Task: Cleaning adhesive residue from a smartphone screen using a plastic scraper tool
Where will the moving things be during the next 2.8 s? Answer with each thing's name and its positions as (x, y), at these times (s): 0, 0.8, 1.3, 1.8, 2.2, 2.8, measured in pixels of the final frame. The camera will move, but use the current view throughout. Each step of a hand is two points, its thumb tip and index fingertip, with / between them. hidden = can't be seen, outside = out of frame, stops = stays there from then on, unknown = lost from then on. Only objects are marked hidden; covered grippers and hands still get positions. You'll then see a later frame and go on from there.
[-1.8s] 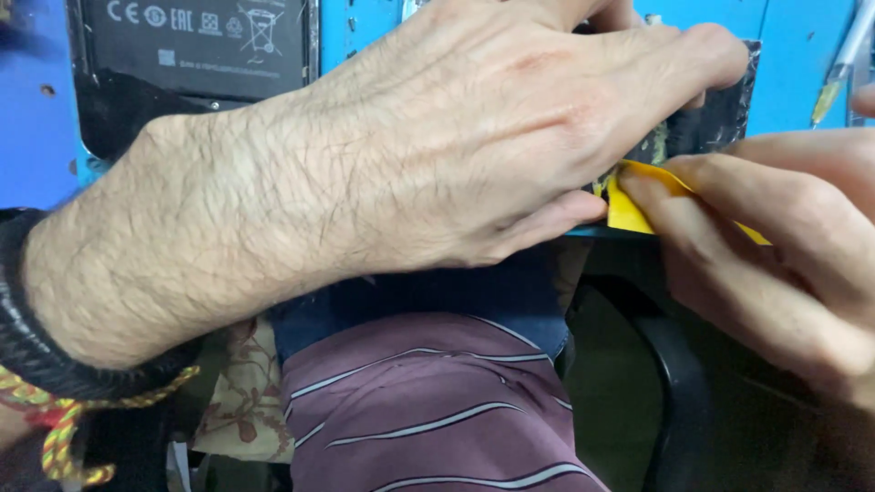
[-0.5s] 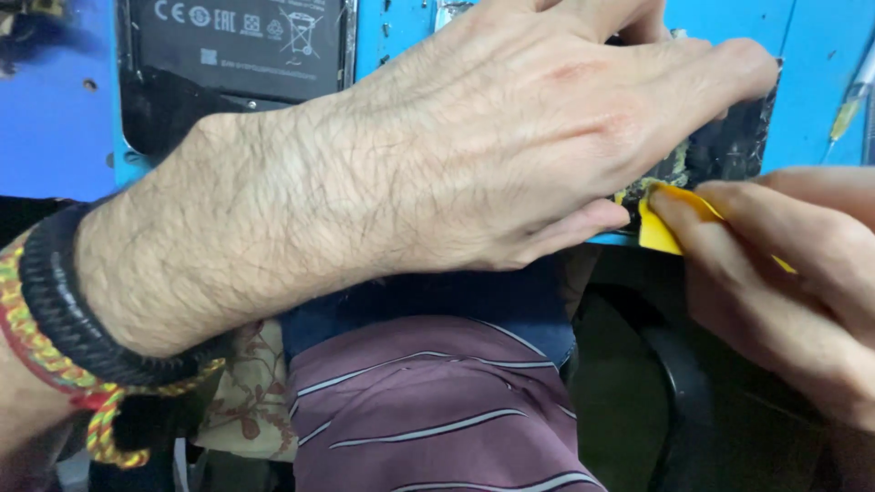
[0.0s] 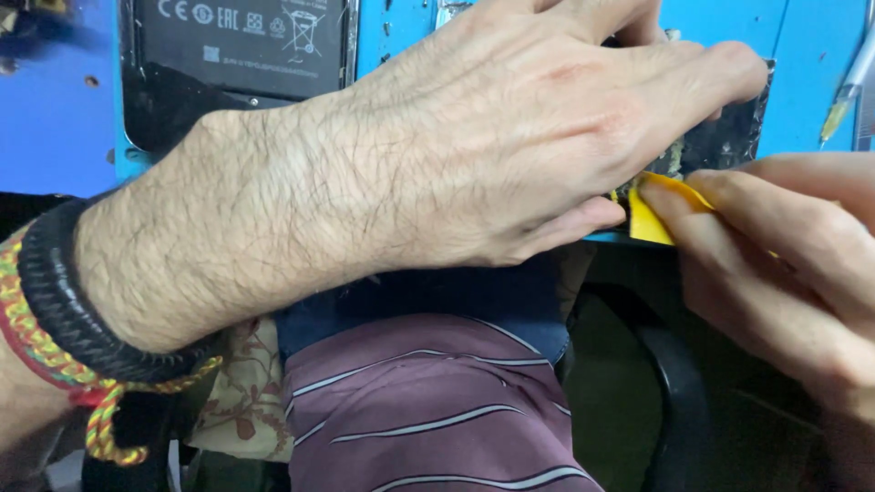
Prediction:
left hand: (609, 213)/(704, 103) (669, 205)/outside (701, 214)/(817, 157) (748, 203)/(848, 152) (721, 198)/outside (719, 181)/(787, 161)

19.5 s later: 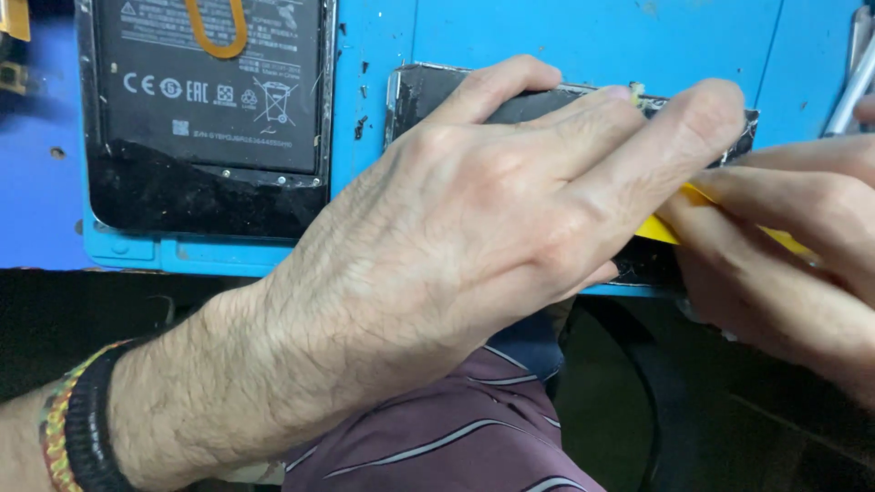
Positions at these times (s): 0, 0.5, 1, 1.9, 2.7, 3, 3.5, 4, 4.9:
yellow plastic scraper card: hidden hidden hidden (842, 149) (835, 156) outside outside outside outside
left hand: (624, 169)/(730, 118) (601, 168)/(704, 108) (603, 281)/(741, 121) (627, 261)/(776, 274) (762, 271)/(745, 239) (626, 297)/(644, 288) (826, 233)/outside (785, 232)/outside unknown

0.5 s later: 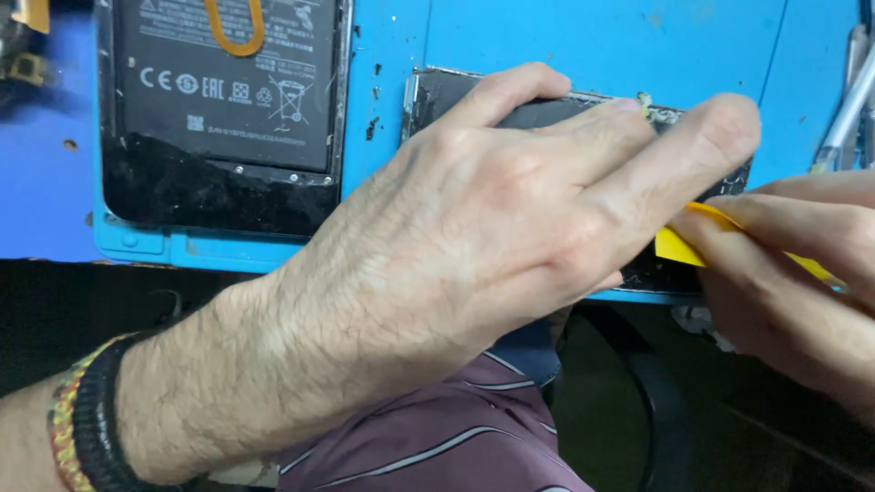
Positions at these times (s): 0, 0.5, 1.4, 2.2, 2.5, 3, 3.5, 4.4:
yellow plastic scraper card: hidden hidden (860, 153) (853, 160) outside outside outside outside
left hand: (619, 164)/(728, 105) (614, 278)/(766, 118) (641, 257)/(791, 275) (781, 268)/(767, 234) (658, 279)/(672, 274) (857, 224)/outside (814, 223)/outside unknown

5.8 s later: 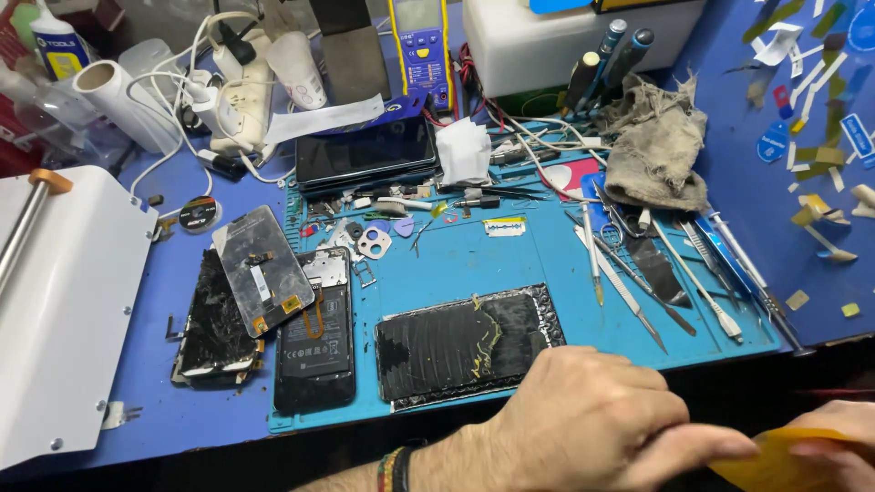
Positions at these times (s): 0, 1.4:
left hand: (737, 445)/(643, 440) (585, 457)/(586, 483)
right hand: (783, 436)/(765, 443) outside

